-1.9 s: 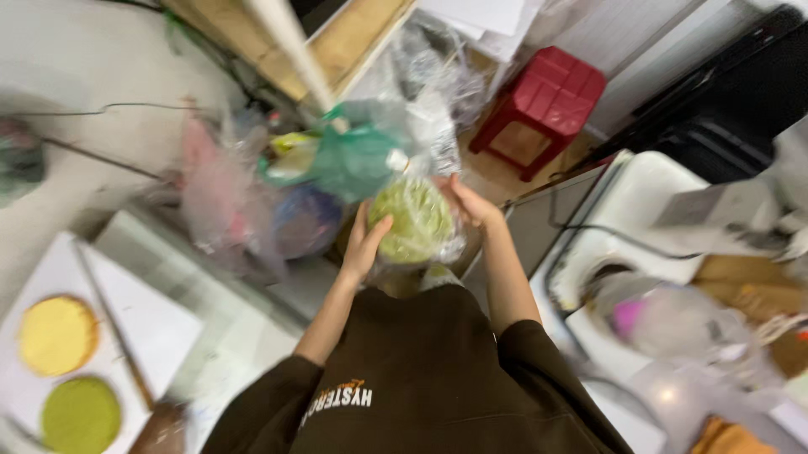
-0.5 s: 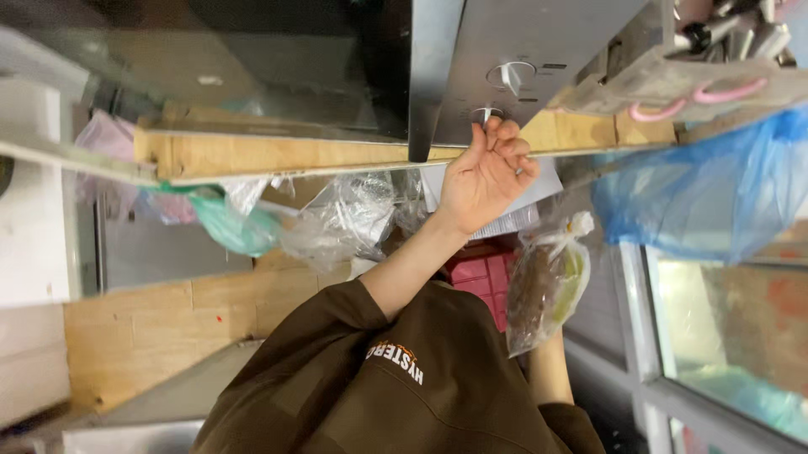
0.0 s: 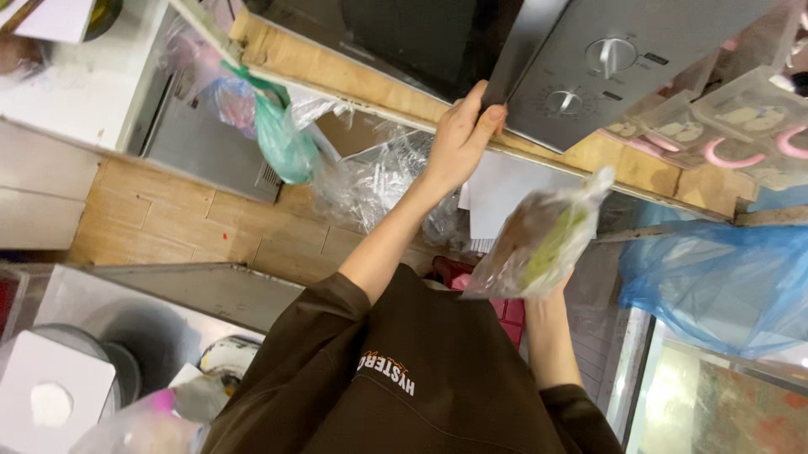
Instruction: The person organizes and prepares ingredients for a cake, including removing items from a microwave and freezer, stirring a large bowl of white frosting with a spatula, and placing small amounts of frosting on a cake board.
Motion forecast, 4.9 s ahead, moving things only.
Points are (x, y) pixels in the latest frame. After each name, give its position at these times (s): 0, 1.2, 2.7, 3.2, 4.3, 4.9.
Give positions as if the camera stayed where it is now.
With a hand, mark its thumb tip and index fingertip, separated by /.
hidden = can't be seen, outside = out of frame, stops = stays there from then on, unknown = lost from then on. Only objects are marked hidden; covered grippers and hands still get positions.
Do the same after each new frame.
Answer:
green and brown cake in clear bag: (537, 245) (501, 272) (386, 42) outside hidden hidden
microwave door: (404, 38) (103, 124) (103, 124) (107, 123) (411, 22) (430, 14)
left hand: (502, 107)/(500, 103) outside unknown
right hand: (565, 210)/(540, 190) (523, 253)/(496, 242) (450, 43)/(417, 31) (470, 6)/outside (559, 107)/(567, 137) (561, 105)/(567, 137)

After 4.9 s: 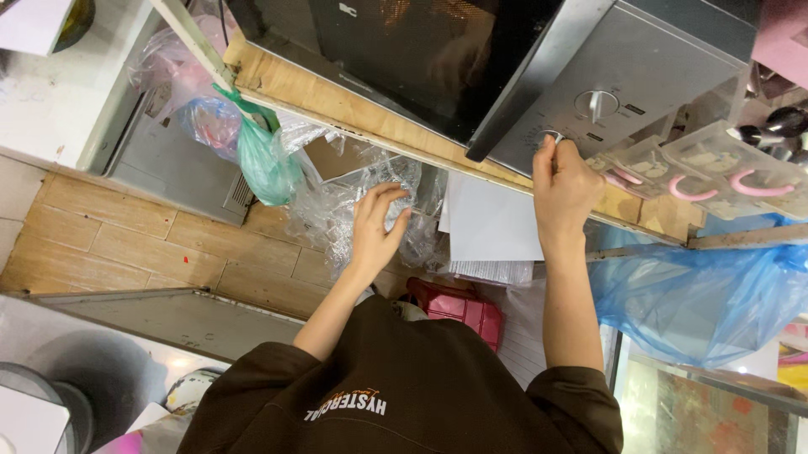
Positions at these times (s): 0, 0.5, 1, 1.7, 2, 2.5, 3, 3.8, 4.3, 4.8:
left hand: (409, 213)/(404, 195) (376, 224)/(371, 210) (373, 227)/(368, 213) (251, 200)/(239, 186) (82, 222)/(64, 215) outside outside outside outside outside
right hand: (547, 139)/(553, 167) (548, 140)/(545, 166) (545, 140)/(548, 166) (285, 213)/(286, 210) (164, 232)/(143, 217) (103, 227)/(83, 224) outside outside outside unknown

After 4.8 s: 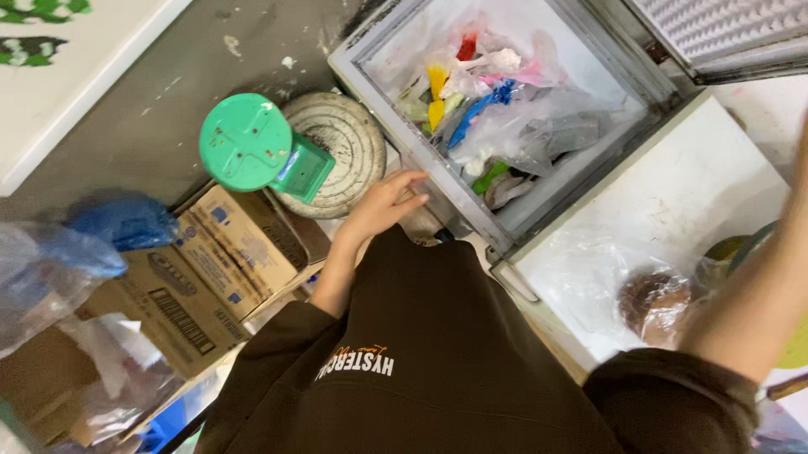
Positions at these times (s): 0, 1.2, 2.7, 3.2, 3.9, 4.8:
piping bag with tan frosting: (508, 190) (515, 177) (615, 175) (662, 186) (644, 186) (586, 429)
left hand: (423, 203)/(423, 180) (406, 94)/(400, 81) (590, 121)/(591, 117) (582, 142)/(579, 143) (595, 184)/(600, 174) (609, 385)/(583, 387)

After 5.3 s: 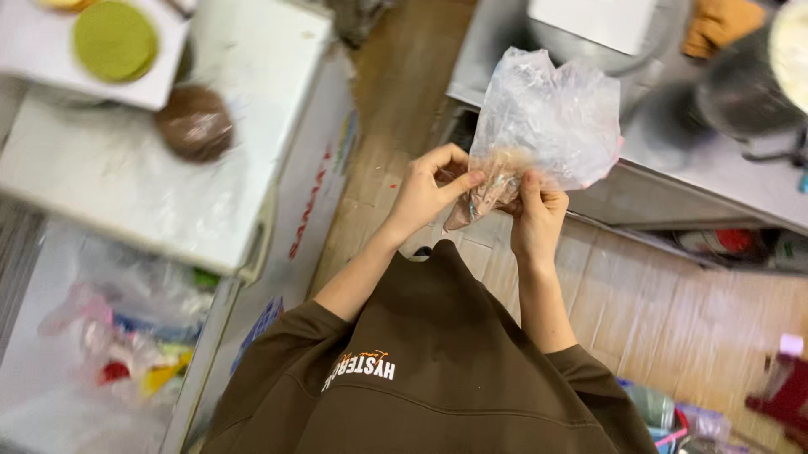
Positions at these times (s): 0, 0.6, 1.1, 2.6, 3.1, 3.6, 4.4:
piping bag with tan frosting: (530, 141) (743, 214) outside outside outside outside outside
left hand: (478, 172)/(469, 167) (661, 210)/(665, 201) (746, 168)/(735, 179) outside/(799, 181) outside outside outside
right hand: (533, 178)/(511, 177) (762, 246)/(744, 216) outside outside outside outside outside

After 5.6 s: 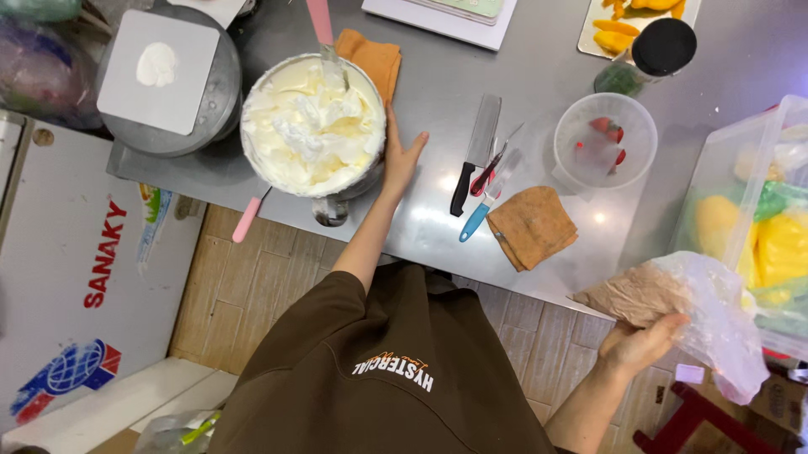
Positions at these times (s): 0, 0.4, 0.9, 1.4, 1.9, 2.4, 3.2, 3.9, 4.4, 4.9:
piping bag with tan frosting: (675, 303) (646, 318) (638, 296) (675, 348) (682, 347) (642, 273) (585, 204) (553, 204) (452, 202) (419, 183)
orange cloth: (371, 61) (364, 66) (389, 59) (485, 221) (503, 224) (494, 294) (502, 242) (467, 209) (361, 176) (463, 266)
steel mixing bowl of white frosting: (314, 127) (274, 119) stops
left hand: (425, 135)/(389, 105) (391, 93)/(379, 79) (373, 38)/(379, 33) (483, 180)/(516, 180) (505, 245)/(524, 242) (518, 298)/(533, 284) (530, 243)/(535, 232) (482, 209)/(490, 205) (379, 179)/(372, 173) (468, 261)/(471, 225)
right hand: (687, 323)/(682, 293) (655, 333)/(657, 310) (645, 308)/(649, 286) (680, 360)/(685, 324) (654, 356)/(652, 310) (674, 289)/(660, 244) (601, 272)/(641, 246) (583, 252)/(552, 220) (481, 221)/(453, 206) (484, 239)/(470, 209)

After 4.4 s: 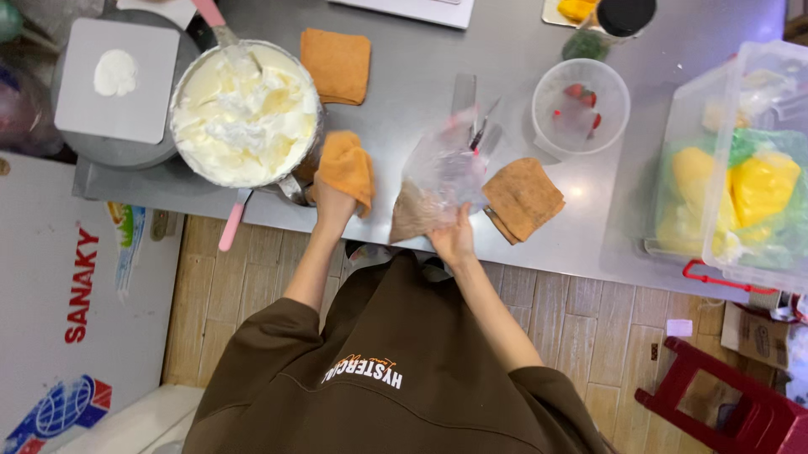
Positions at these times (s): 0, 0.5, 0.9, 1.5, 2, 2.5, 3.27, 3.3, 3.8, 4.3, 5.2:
piping bag with tan frosting: (438, 183) (403, 168) (403, 168) (417, 149) (398, 175) (398, 145) (405, 157) (405, 157) (406, 147) stops
orange cloth: (343, 169) (456, 243) (469, 210) (388, 200) (410, 120) (404, 140) (416, 51) (416, 57) (409, 175) (464, 137) (506, 106)
black-handled serrated knife: (463, 101) (463, 101) (463, 101) (463, 101) (463, 101) (463, 101) (463, 101) (463, 101) (463, 101) (495, 89) (510, 55)
red-handled scissors: (481, 130) (481, 130) (481, 130) (481, 130) (481, 130) (481, 130) (481, 130) (481, 130) (481, 130) (523, 107) hidden
small blue-handled spatula: (473, 163) (473, 163) (473, 163) (473, 163) (473, 163) (473, 163) (473, 163) (473, 163) (473, 163) (504, 154) (483, 177)
left hand: (363, 168)/(355, 163) (462, 237)/(461, 201) (470, 229)/(467, 194) (399, 224)/(391, 208) (401, 223)/(394, 189) (403, 225)/(395, 194) (403, 220)/(394, 186) (403, 221)/(394, 186) (405, 222)/(395, 191) (408, 221)/(397, 187) (400, 211)/(397, 201)
right hand: (468, 201)/(439, 189) (475, 214)/(457, 187) (464, 202)/(455, 183) (376, 201)/(373, 173) (409, 108)/(412, 84) (390, 151)/(392, 135) (441, 32)/(435, 31) (441, 47)/(435, 48) (407, 196)/(396, 170) (456, 143)/(454, 126) (531, 96)/(529, 82)

